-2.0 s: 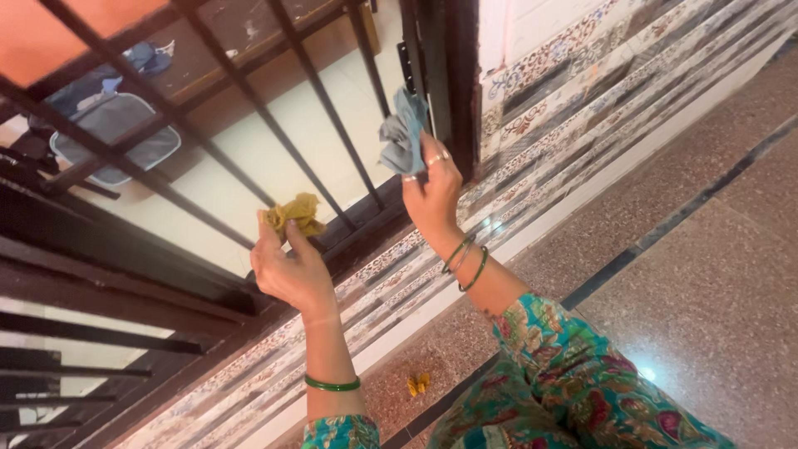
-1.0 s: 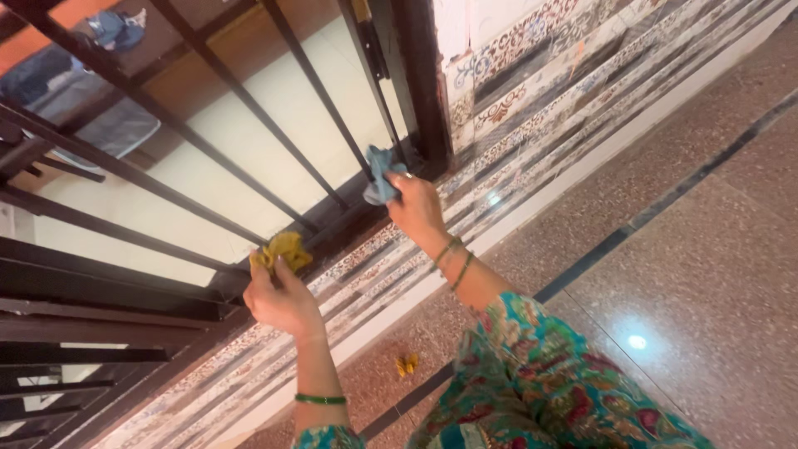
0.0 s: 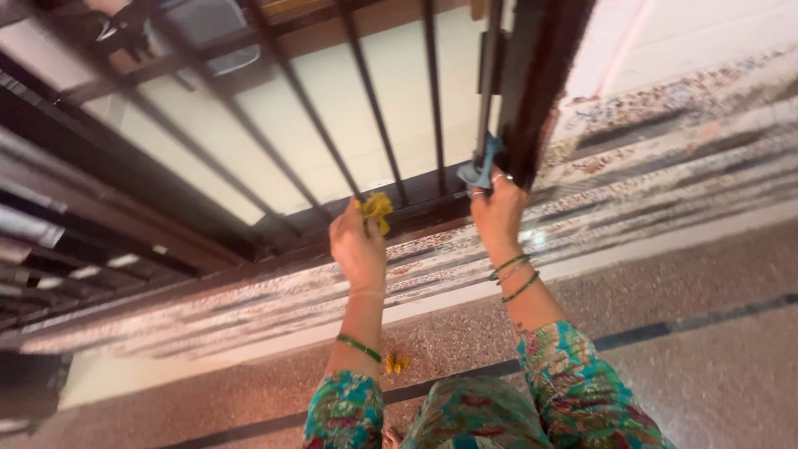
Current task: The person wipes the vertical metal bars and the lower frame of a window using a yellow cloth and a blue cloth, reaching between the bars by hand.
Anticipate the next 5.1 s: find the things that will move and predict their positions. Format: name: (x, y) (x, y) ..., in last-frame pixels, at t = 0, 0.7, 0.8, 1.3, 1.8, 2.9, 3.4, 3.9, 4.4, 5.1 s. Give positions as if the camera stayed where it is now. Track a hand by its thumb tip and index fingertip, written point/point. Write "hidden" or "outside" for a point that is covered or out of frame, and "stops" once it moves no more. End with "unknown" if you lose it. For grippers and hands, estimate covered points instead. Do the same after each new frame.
yellow cloth: (375, 210) (277, 220) (288, 206) (329, 203) (345, 220) (324, 225) (209, 235) (216, 224) (277, 231) (346, 210)
blue cloth: (481, 167) (445, 195) (419, 188) (402, 185) (408, 189) (418, 187) (422, 190) (427, 190) (424, 178) (484, 169)
left hand: (369, 216)/(359, 199) (277, 235)/(243, 216) (270, 204)/(281, 190) (326, 216)/(310, 195) (333, 237)/(328, 213) (324, 243)/(312, 226) (213, 243)/(159, 239) (216, 229)/(191, 220) (275, 243)/(257, 228) (334, 224)/(324, 200)
right hand: (477, 184)/(478, 164) (444, 210)/(445, 191) (422, 207)/(420, 177) (398, 195)/(402, 180) (406, 200)/(408, 186) (414, 196)/(415, 185) (417, 199)/(423, 189) (421, 199)/(430, 189) (422, 193)/(430, 185) (474, 196)/(484, 167)

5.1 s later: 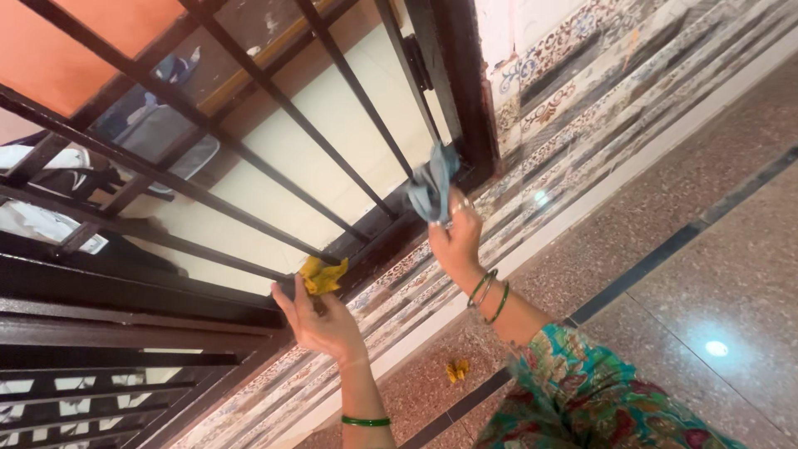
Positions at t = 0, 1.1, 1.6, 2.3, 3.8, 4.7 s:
yellow cloth: (322, 274) (325, 276) (320, 270) (314, 279) (256, 254) (317, 266)
blue cloth: (433, 183) (436, 145) (436, 173) (381, 178) (391, 196) (343, 186)
left hand: (316, 291)/(296, 275) (311, 285)/(302, 278) (306, 283)/(294, 270) (308, 294)/(292, 282) (265, 265)/(233, 257) (319, 279)/(307, 269)
right hand: (434, 212)/(432, 182) (440, 169)/(441, 141) (442, 197)/(437, 171) (384, 196)/(377, 171) (396, 209)/(394, 195) (345, 203)/(345, 186)

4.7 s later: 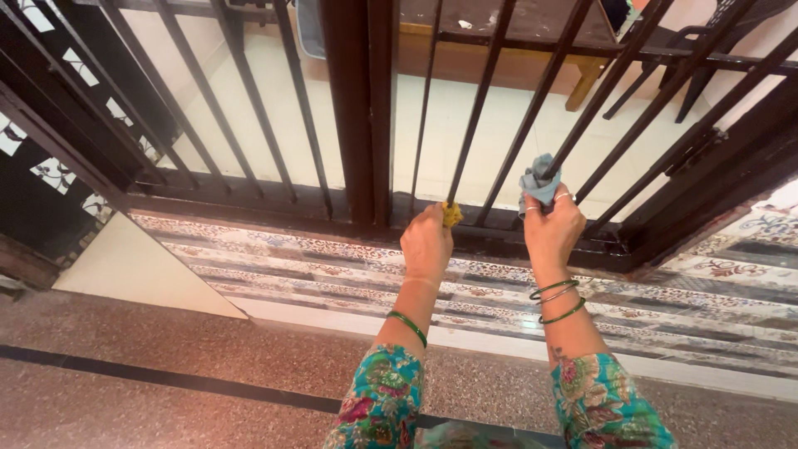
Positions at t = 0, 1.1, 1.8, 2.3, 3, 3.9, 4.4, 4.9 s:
yellow cloth: (450, 215) (418, 189) (426, 225) (379, 163) (378, 188) (339, 180) (352, 154) (359, 175)
blue cloth: (540, 181) (520, 232) (506, 199) (523, 213) (537, 209) (439, 222) (384, 158) (386, 180)
left hand: (443, 225)/(441, 210) (413, 196)/(403, 173) (415, 234)/(408, 207) (370, 163)/(348, 139) (376, 193)/(367, 176) (336, 189)/(315, 166) (347, 168)/(337, 145) (349, 190)/(345, 168)
right hand: (528, 193)/(540, 183) (511, 253)/(520, 231) (499, 206)/(512, 204) (514, 219)/(524, 213) (531, 219)/(539, 210) (433, 237)/(439, 220) (378, 175)/(387, 153) (383, 192)/(389, 180)

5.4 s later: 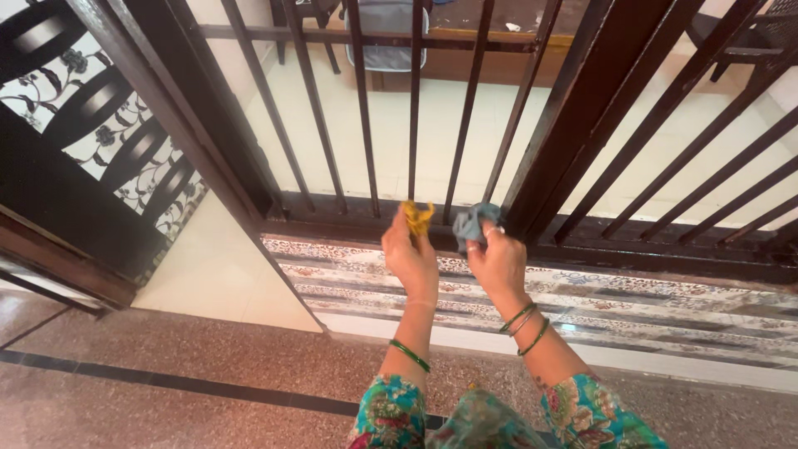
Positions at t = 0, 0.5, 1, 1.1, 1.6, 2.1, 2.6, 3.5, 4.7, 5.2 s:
yellow cloth: (418, 217) (427, 181) (427, 201) (424, 203) (383, 214) (389, 163) (392, 189) (353, 136) (336, 212) (339, 161)
blue cloth: (475, 223) (456, 176) (453, 192) (451, 198) (459, 222) (415, 169) (414, 192) (383, 145) (383, 225) (366, 170)
left hand: (421, 226)/(403, 203) (422, 194)/(412, 169) (420, 212)/(416, 191) (420, 215)/(416, 193) (385, 222)/(371, 201) (386, 177)/(375, 157) (385, 200)/(383, 187) (347, 154)/(328, 123) (335, 225)/(318, 200) (336, 175)/(322, 154)
right hand: (470, 237)/(478, 223) (458, 187)/(466, 168) (456, 201)/(463, 196) (453, 208)/(462, 202) (460, 240)/(463, 217) (419, 181)/(424, 160) (419, 204)/(423, 191) (387, 170)/(390, 137) (392, 243)/(391, 222) (371, 179)/(377, 156)

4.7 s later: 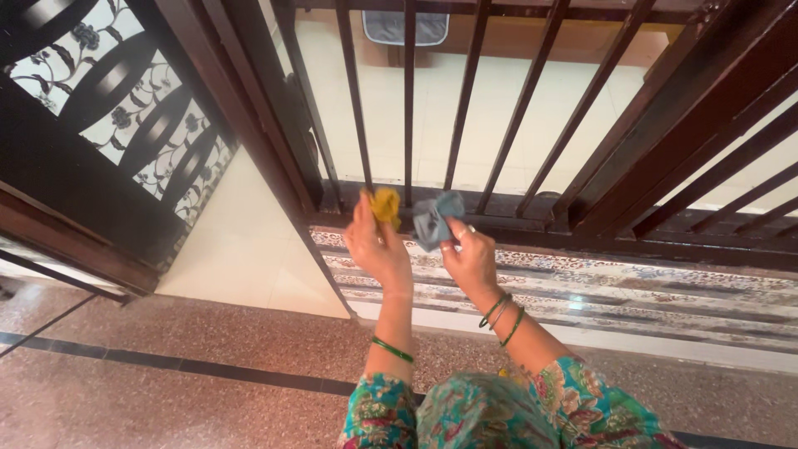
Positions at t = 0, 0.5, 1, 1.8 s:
yellow cloth: (385, 206) (388, 149) (392, 175) (345, 150)
blue cloth: (436, 218) (420, 158) (418, 188) (470, 159)
left hand: (385, 220)/(366, 194) (385, 164)/(370, 142) (389, 191)/(380, 173) (344, 163)/(324, 142)
right hand: (447, 238)/(446, 215) (426, 169)/(432, 143) (428, 199)/(428, 181) (466, 178)/(474, 155)

